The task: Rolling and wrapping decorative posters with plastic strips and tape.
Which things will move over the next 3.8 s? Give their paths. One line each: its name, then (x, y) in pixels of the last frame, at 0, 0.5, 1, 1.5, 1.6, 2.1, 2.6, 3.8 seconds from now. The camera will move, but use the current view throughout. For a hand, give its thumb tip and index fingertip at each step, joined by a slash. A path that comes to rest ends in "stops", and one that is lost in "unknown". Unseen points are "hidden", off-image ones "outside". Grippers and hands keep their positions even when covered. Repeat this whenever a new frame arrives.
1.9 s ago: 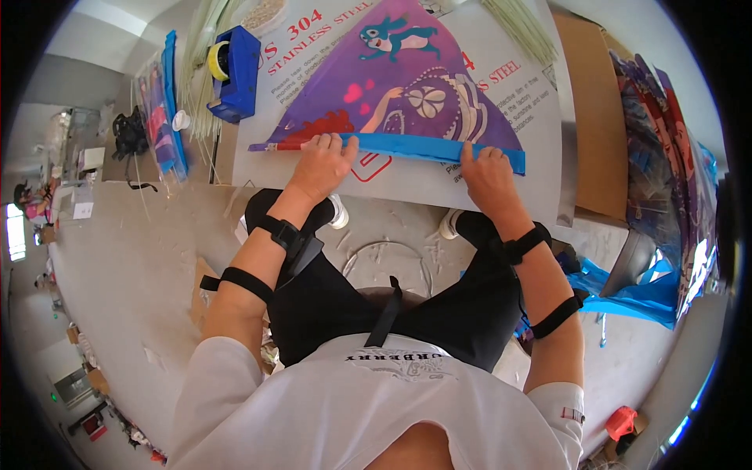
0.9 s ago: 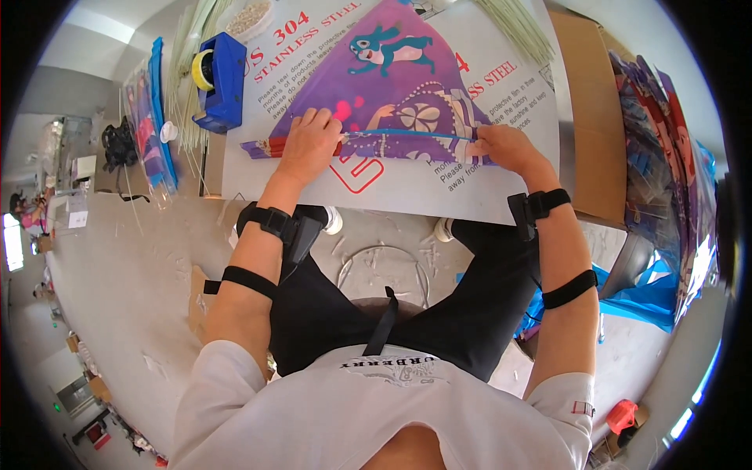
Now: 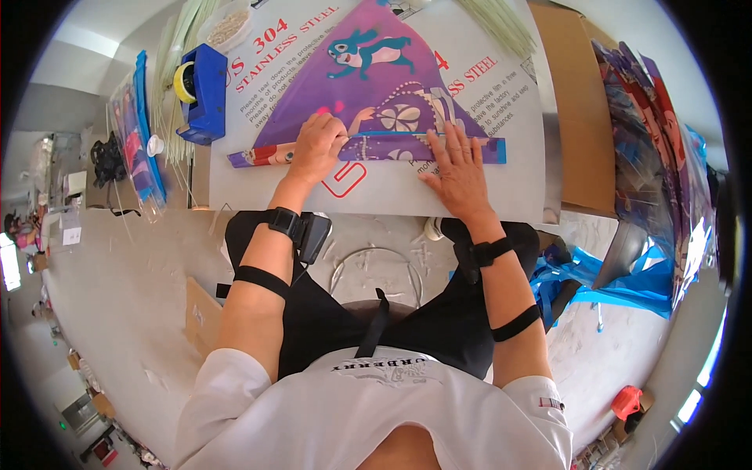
thin pale fiberglass rod: hidden hidden hidden hidden hidden (244, 152) (357, 140) (354, 146)
left hand: (344, 139)/(340, 136) (349, 134)/(339, 102) (168, 131)/(168, 131) (194, 134)/(191, 135) (182, 135)/(180, 136) (235, 165)/(238, 157) (344, 146)/(348, 138) (326, 149)/(331, 143)
right hand: (420, 177)/(429, 135) (396, 185)/(404, 140) (384, 187)/(385, 147) (387, 188)/(391, 149) (384, 188)/(386, 148) (381, 184)/(384, 147) (378, 184)/(383, 146) (394, 179)/(408, 145)

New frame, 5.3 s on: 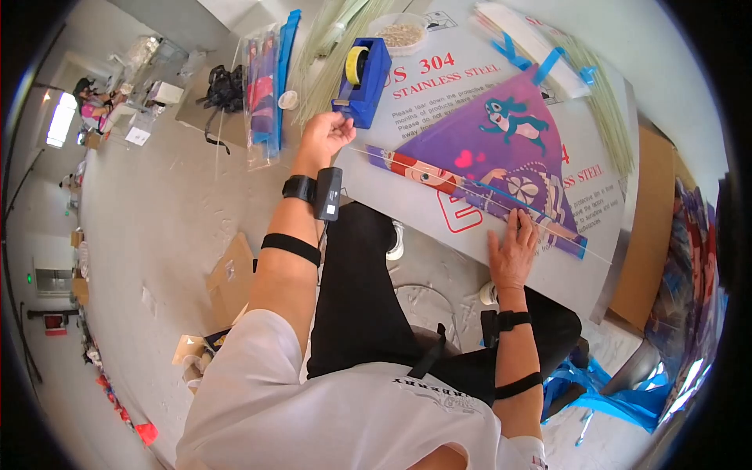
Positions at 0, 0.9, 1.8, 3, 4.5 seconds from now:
purple cartoon-print kite sheet with blue tails: (493, 164) (493, 164) (493, 164) (500, 201) (502, 208)
thin pale fiberglass rod: (470, 189) (485, 200) (474, 220) (486, 230) (496, 236)
left hand: (340, 113)/(340, 115) (496, 200)/(497, 199) (480, 218)/(485, 213) (408, 174)/(410, 170) (530, 213)/(528, 188)
right hand: (494, 235)/(517, 211) (490, 234)/(515, 211) (491, 250)/(492, 245) (499, 237)/(506, 238) (506, 237)/(535, 212)

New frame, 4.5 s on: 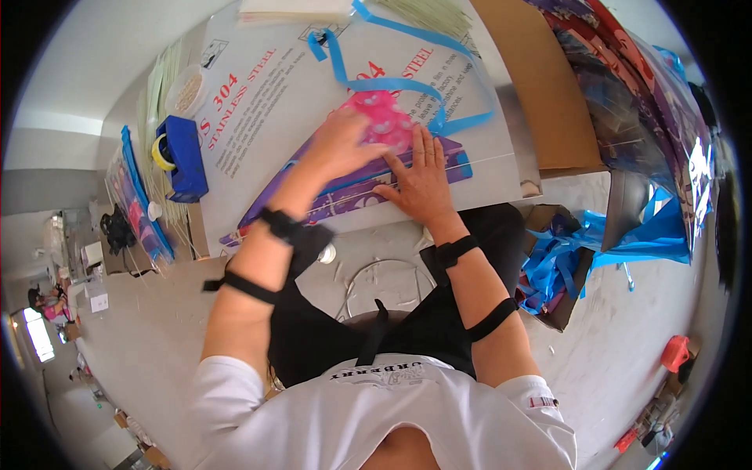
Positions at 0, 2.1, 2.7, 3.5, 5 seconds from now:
purple cartoon-print kite sheet with blue tails: (362, 162) (374, 170) (363, 161) (376, 170) (380, 168)
left hand: (380, 150)/(365, 129) (212, 211)/(194, 196) (451, 119)/(444, 122) (202, 211)/(199, 201) (372, 146)/(375, 131)
right hand: (377, 187)/(386, 144) (379, 186)/(391, 150) (378, 187)/(389, 149) (374, 186)/(385, 150) (400, 171)/(431, 135)

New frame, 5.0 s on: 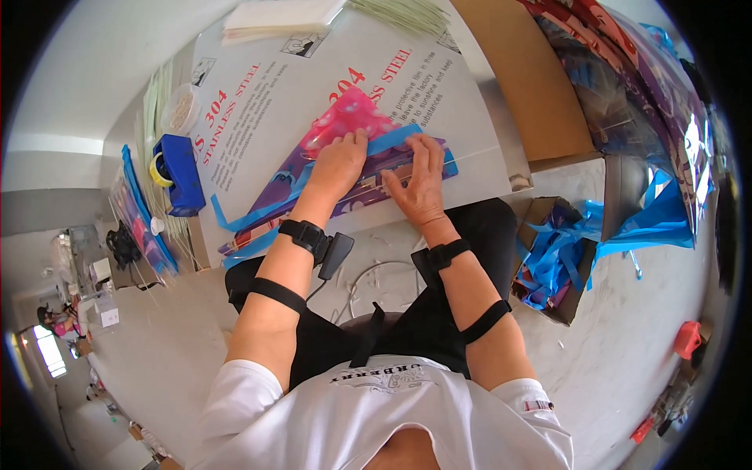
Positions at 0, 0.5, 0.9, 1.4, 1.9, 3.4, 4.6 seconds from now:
purple cartoon-print kite sheet with blue tails: (350, 174) (348, 178) (334, 178) (338, 178) (333, 181) (337, 179) (320, 186)
thin pale fiberglass rod: (353, 195) (353, 198) (342, 201) (345, 202) (341, 205) (342, 203) (320, 209)
left hand: (356, 151)/(358, 136) (339, 160)/(345, 137) (256, 194)/(264, 175) (316, 187)/(309, 168) (257, 202)/(260, 191) (313, 190)/(304, 183) (303, 189)/(292, 191)
right hand: (384, 174)/(411, 135) (374, 165)/(403, 127) (373, 166)/(404, 123) (377, 166)/(408, 124) (373, 167)/(407, 123) (374, 166)/(412, 123) (329, 198)/(313, 183)

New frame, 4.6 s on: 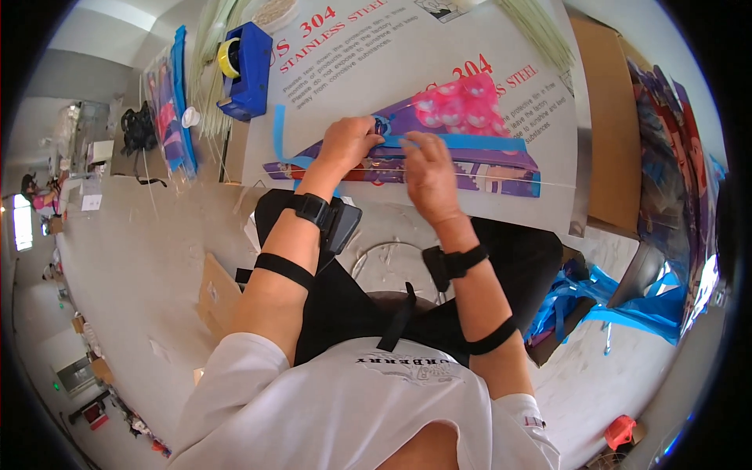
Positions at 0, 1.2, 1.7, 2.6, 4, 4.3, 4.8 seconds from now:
left hand: (382, 141)/(368, 138) (353, 157)/(351, 146) (280, 136)/(284, 120) (366, 137)/(360, 139) (384, 156)/(372, 143) (382, 181)/(372, 145) (383, 184)/(373, 141)
right hand: (413, 163)/(405, 141) (375, 162)/(386, 132) (370, 163)/(376, 139) (371, 164)/(372, 144) (520, 152)/(528, 144) (489, 179)/(482, 147) (492, 180)/(483, 158)

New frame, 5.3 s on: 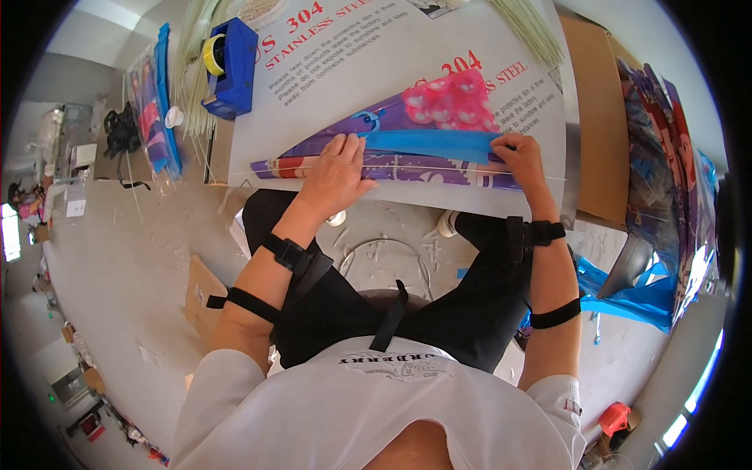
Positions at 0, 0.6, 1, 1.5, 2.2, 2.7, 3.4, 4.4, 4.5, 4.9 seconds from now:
purple cartoon-print kite sheet with blue tails: (405, 145) (404, 143) (403, 130) (397, 127) (398, 130) (400, 130) (400, 140) (395, 148) (395, 147) (413, 145)
right hand: (494, 148)/(490, 144) (484, 186)/(481, 155) (470, 135)/(483, 139) (467, 138)/(481, 133) (461, 161)/(462, 128) (470, 159)/(462, 129) (480, 143)/(493, 128) (443, 164)/(438, 138) (439, 160)/(441, 132) (453, 154)/(455, 152)

